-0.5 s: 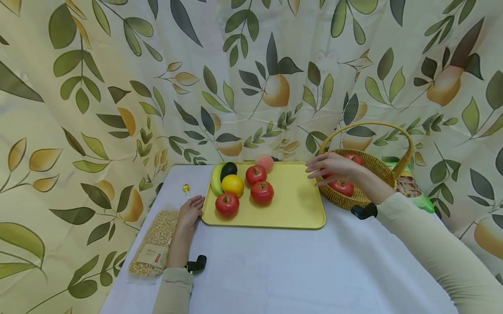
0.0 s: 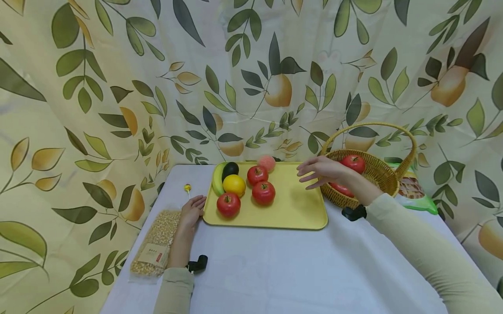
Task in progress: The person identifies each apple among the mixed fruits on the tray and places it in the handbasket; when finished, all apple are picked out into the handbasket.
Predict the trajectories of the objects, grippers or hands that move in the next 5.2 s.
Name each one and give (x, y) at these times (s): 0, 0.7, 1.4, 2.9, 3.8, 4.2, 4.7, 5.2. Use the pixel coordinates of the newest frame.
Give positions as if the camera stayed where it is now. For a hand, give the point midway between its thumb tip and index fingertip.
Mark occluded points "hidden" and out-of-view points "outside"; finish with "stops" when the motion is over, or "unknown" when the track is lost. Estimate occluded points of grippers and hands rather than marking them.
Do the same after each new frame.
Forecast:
red apple: (263, 194) (263, 194) (263, 194) (264, 195) (270, 186) (274, 184) (280, 182) (288, 181)
right hand: (308, 171) (293, 178) (283, 183) (278, 186) (284, 178) (288, 177) (295, 175) (303, 173)

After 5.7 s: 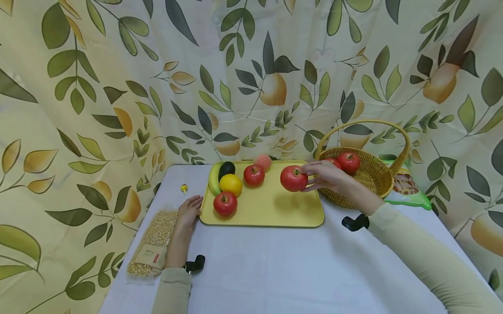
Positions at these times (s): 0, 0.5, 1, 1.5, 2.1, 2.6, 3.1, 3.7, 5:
red apple: (293, 179) (302, 178) (311, 180) (323, 180) (336, 179) (348, 179) (360, 180) (365, 184) (363, 168)
right hand: (308, 171) (316, 170) (326, 171) (337, 171) (351, 171) (361, 170) (373, 171) (377, 174) (359, 180)

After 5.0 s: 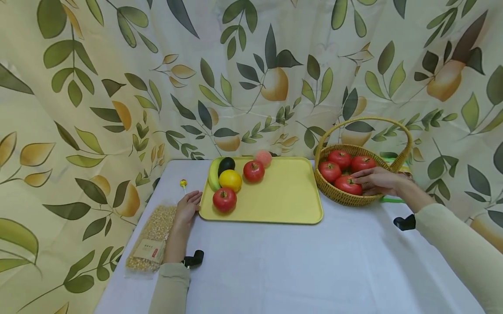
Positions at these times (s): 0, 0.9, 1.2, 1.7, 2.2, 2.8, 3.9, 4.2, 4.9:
right hand: (360, 178) (360, 161) (350, 157) (328, 159) (310, 164) (294, 174) (267, 182) (260, 185) (245, 190)

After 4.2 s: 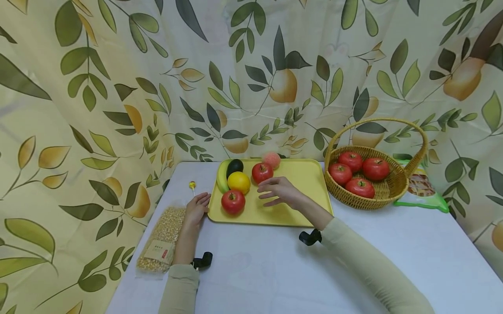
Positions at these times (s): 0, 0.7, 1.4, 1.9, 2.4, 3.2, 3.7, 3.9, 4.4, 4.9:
red apple: (233, 202) (233, 202) (233, 203) (233, 203) (238, 203) (254, 199) (263, 196) (266, 195) (277, 189) (291, 182)
right hand: (269, 187) (253, 192) (247, 196) (247, 196) (253, 194) (269, 190) (277, 188) (281, 186) (291, 181) (306, 174)

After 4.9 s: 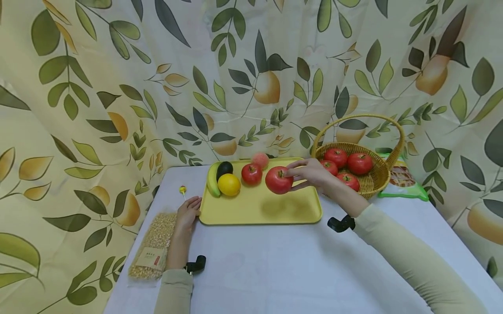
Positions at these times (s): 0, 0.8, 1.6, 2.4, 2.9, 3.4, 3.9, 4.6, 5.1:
red apple: (279, 181) (315, 168) (351, 164) (368, 170) (370, 174) (369, 178) stops
right hand: (294, 172) (331, 160) (365, 157) (381, 164) (383, 169) (383, 168) (378, 156) (346, 154) (322, 157)

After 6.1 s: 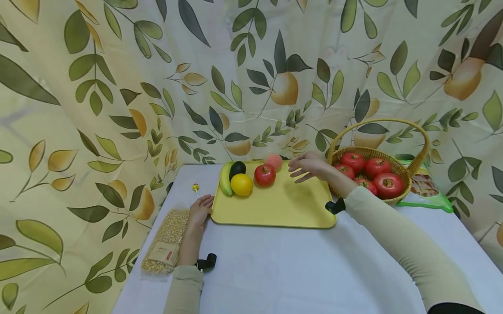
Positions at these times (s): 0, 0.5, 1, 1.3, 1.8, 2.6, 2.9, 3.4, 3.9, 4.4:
red apple: (265, 175) (265, 175) (265, 175) (265, 175) (264, 176) (268, 178) (270, 177) (274, 174) (283, 171) (294, 169)
right hand: (298, 165) (290, 167) (284, 169) (282, 170) (280, 169) (281, 172) (283, 172) (288, 169) (297, 164) (308, 162)

